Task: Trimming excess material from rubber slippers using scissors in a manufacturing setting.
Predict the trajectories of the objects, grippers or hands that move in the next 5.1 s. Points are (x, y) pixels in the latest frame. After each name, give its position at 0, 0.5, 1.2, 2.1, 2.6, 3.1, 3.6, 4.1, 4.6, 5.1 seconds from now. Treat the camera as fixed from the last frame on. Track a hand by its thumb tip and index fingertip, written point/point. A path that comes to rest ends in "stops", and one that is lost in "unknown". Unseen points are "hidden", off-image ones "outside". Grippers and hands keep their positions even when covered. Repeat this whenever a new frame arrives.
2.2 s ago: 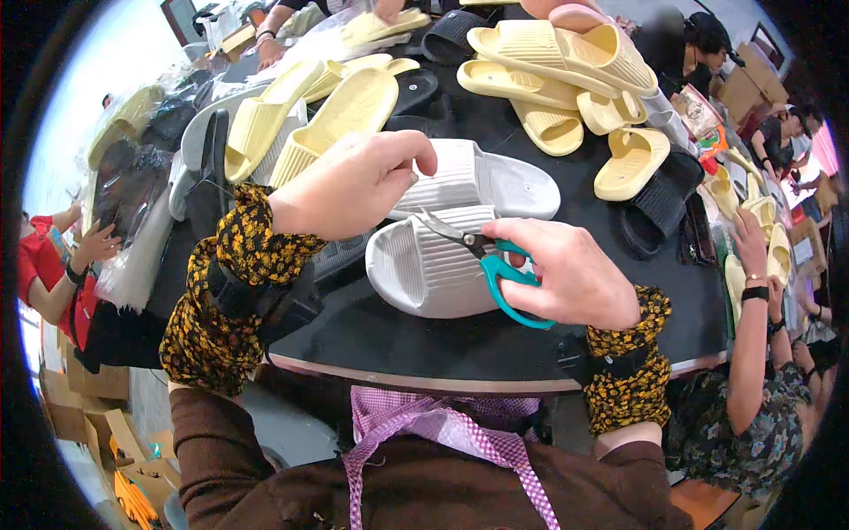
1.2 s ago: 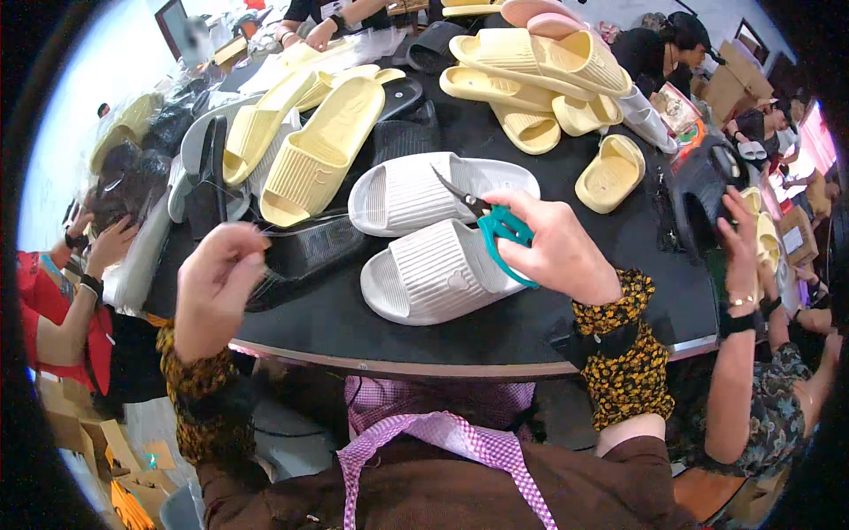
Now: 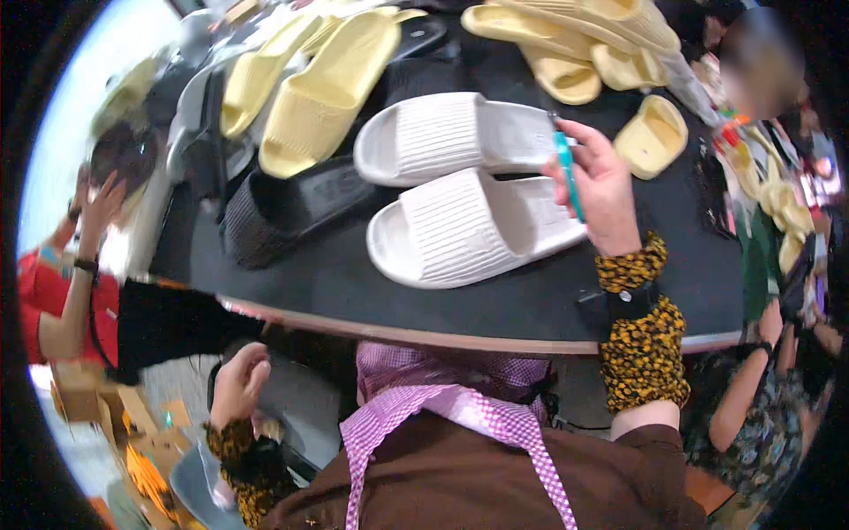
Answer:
teal-handled scissors: (565, 162) (544, 158) (571, 124) (570, 139) (548, 153) (532, 169) (539, 158) (539, 152) (550, 151) (593, 127)
light grey slipper: (471, 231) (490, 235) (438, 119) (420, 122) outside outside (433, 33) (459, 65) (463, 72) (470, 75)
light grey slipper: (454, 138) (466, 136) (326, 82) (325, 182) (393, 105) (415, 115) (425, 146) (425, 179) (419, 190) (411, 187)
left hand: (265, 366)/(261, 349) (423, 241)/(470, 194) (385, 174)/(349, 138) (372, 145)/(366, 149) (386, 61)/(384, 22) (418, 70)/(410, 25) (448, 126)/(440, 66) (467, 166)/(460, 98) (457, 182)/(461, 115) (434, 179)/(448, 113)
right hand: (555, 159)/(554, 124) (545, 164)/(553, 130) (564, 130)/(580, 102) (561, 151)/(571, 114) (533, 182)/(549, 126) (529, 192)/(530, 145) (533, 174)/(540, 139) (534, 176)/(547, 136) (544, 162)/(556, 128) (583, 134)/(596, 108)

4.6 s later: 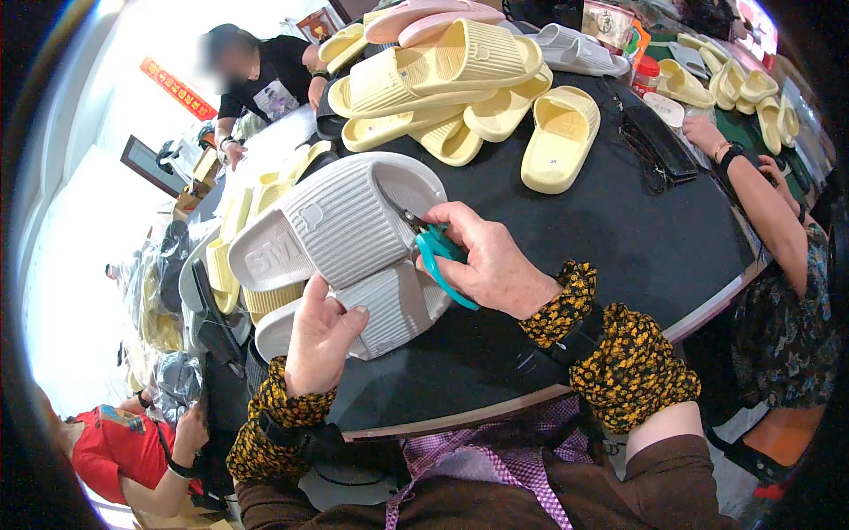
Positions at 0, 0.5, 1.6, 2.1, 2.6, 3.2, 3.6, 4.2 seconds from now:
teal-handled scissors: (430, 244) (449, 203) (536, 143) (539, 157) (526, 165) (491, 198) (455, 234) (499, 160)
light grey slipper: (337, 219) (340, 224) (404, 224) (446, 266) (431, 266) (406, 265) (393, 281) (420, 221)
light grey slipper: (371, 311) (367, 312) (317, 323) (309, 321) (321, 326) (326, 322) (327, 320) (346, 272)
left hand: (363, 313)/(348, 258) (346, 319)/(337, 263) (315, 366)/(328, 350) (331, 376)/(342, 351) (320, 365)/(280, 302) (319, 356)/(285, 303) (313, 360)/(282, 304) (324, 309)/(312, 267)
right hand: (428, 258)/(427, 220) (439, 219)/(446, 181) (518, 155)/(515, 123) (532, 175)/(520, 142) (511, 178)/(506, 150) (476, 211)/(473, 184) (444, 246)/(444, 216) (488, 161)/(502, 141)

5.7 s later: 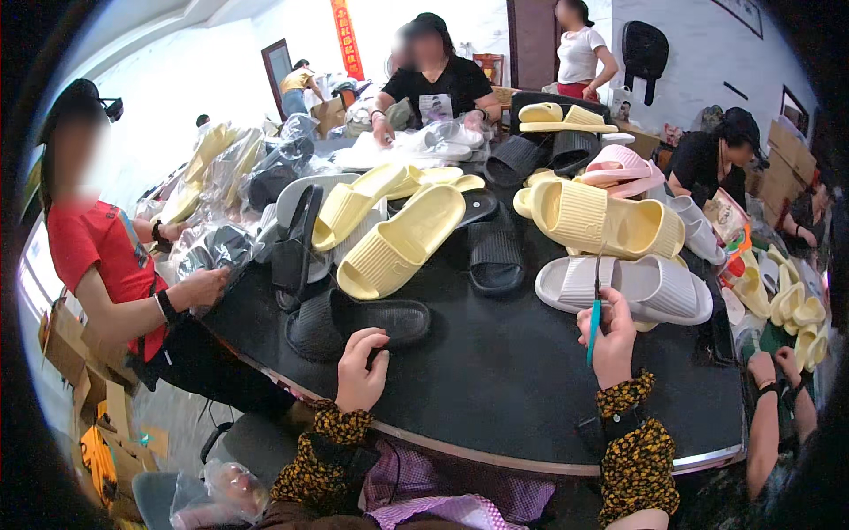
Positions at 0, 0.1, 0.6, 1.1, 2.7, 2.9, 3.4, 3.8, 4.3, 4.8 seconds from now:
teal-handled scissors: (596, 315) (596, 317) (595, 317) (593, 321) (592, 325) (591, 325) (596, 329) (603, 325) (599, 315) (581, 284)
left hand: (385, 353)/(384, 340) (387, 353)/(388, 342) (391, 357)/(393, 348) (393, 357)/(395, 350) (394, 364)/(396, 358) (393, 362)/(395, 356) (398, 365)/(399, 355) (402, 365)/(402, 352) (395, 367)/(393, 356) (395, 366)/(393, 356)
right hand: (585, 315)/(598, 291) (585, 315)/(598, 291) (581, 320)/(594, 295) (580, 323)/(594, 297) (581, 331)/(591, 307) (581, 330)/(593, 307) (582, 334)/(595, 305) (589, 332)/(602, 301) (590, 307)/(593, 292) (591, 265)/(566, 240)

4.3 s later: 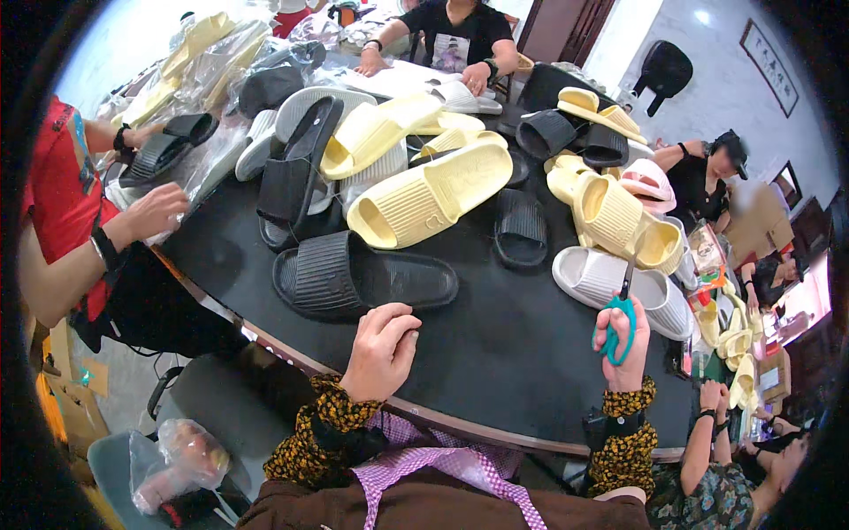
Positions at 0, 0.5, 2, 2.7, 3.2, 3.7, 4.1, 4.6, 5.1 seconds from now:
teal-handled scissors: (621, 315) (652, 300) (567, 343) (547, 335) (547, 333) (558, 339) (552, 349) (544, 341) (559, 336)
black ribbed slipper: (363, 278) (363, 278) (364, 203) (309, 192) (301, 234) (443, 237) (504, 274) (507, 275) (516, 292)
black ribbed slipper: (297, 172) (297, 172) (310, 171) (308, 138) (309, 166) (418, 126) (463, 173) (458, 176) (472, 204)
left hand: (412, 334)/(415, 323) (413, 333)/(414, 322) (324, 256)/(313, 235) (300, 181)/(284, 157) (299, 160)/(279, 179) (393, 159)/(410, 156) (463, 237)/(475, 217) (464, 255)/(461, 218) (477, 288)/(478, 243)
right hand: (618, 307)/(617, 292) (673, 290)/(643, 254) (561, 343)/(554, 324) (544, 340)/(536, 321) (545, 342)/(538, 318) (552, 342)/(546, 322) (534, 363)/(552, 322) (533, 354)/(552, 321) (545, 347)/(562, 319)

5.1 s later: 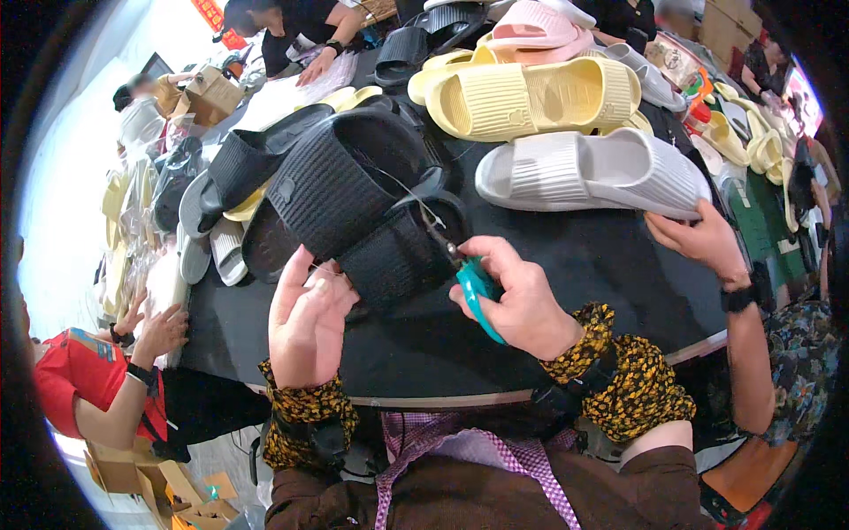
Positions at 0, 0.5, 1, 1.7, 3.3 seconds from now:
teal-handled scissors: (468, 276) (488, 262) (545, 237) (554, 225) (578, 229)
black ribbed slipper: (398, 252) (388, 281) (427, 242) (514, 69) (618, 189)
black ribbed slipper: (334, 188) (373, 193) (364, 160) (586, 63) (536, 116)
left hand: (316, 290)/(312, 241) (379, 319)/(370, 252) (352, 252)/(345, 203) (565, 10)/(559, 17) (573, 177)/(581, 150)
right hand: (454, 297)/(463, 253) (470, 275)/(485, 226) (516, 257)/(532, 201) (535, 225)/(548, 190) (563, 222)/(566, 188)

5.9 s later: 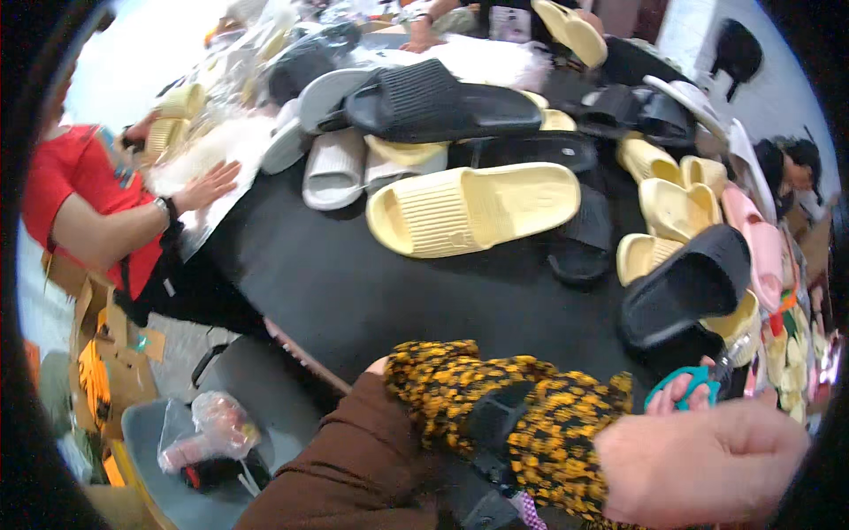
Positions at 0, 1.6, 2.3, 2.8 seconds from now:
teal-handled scissors: (696, 384) (688, 395) (686, 395) (702, 403)

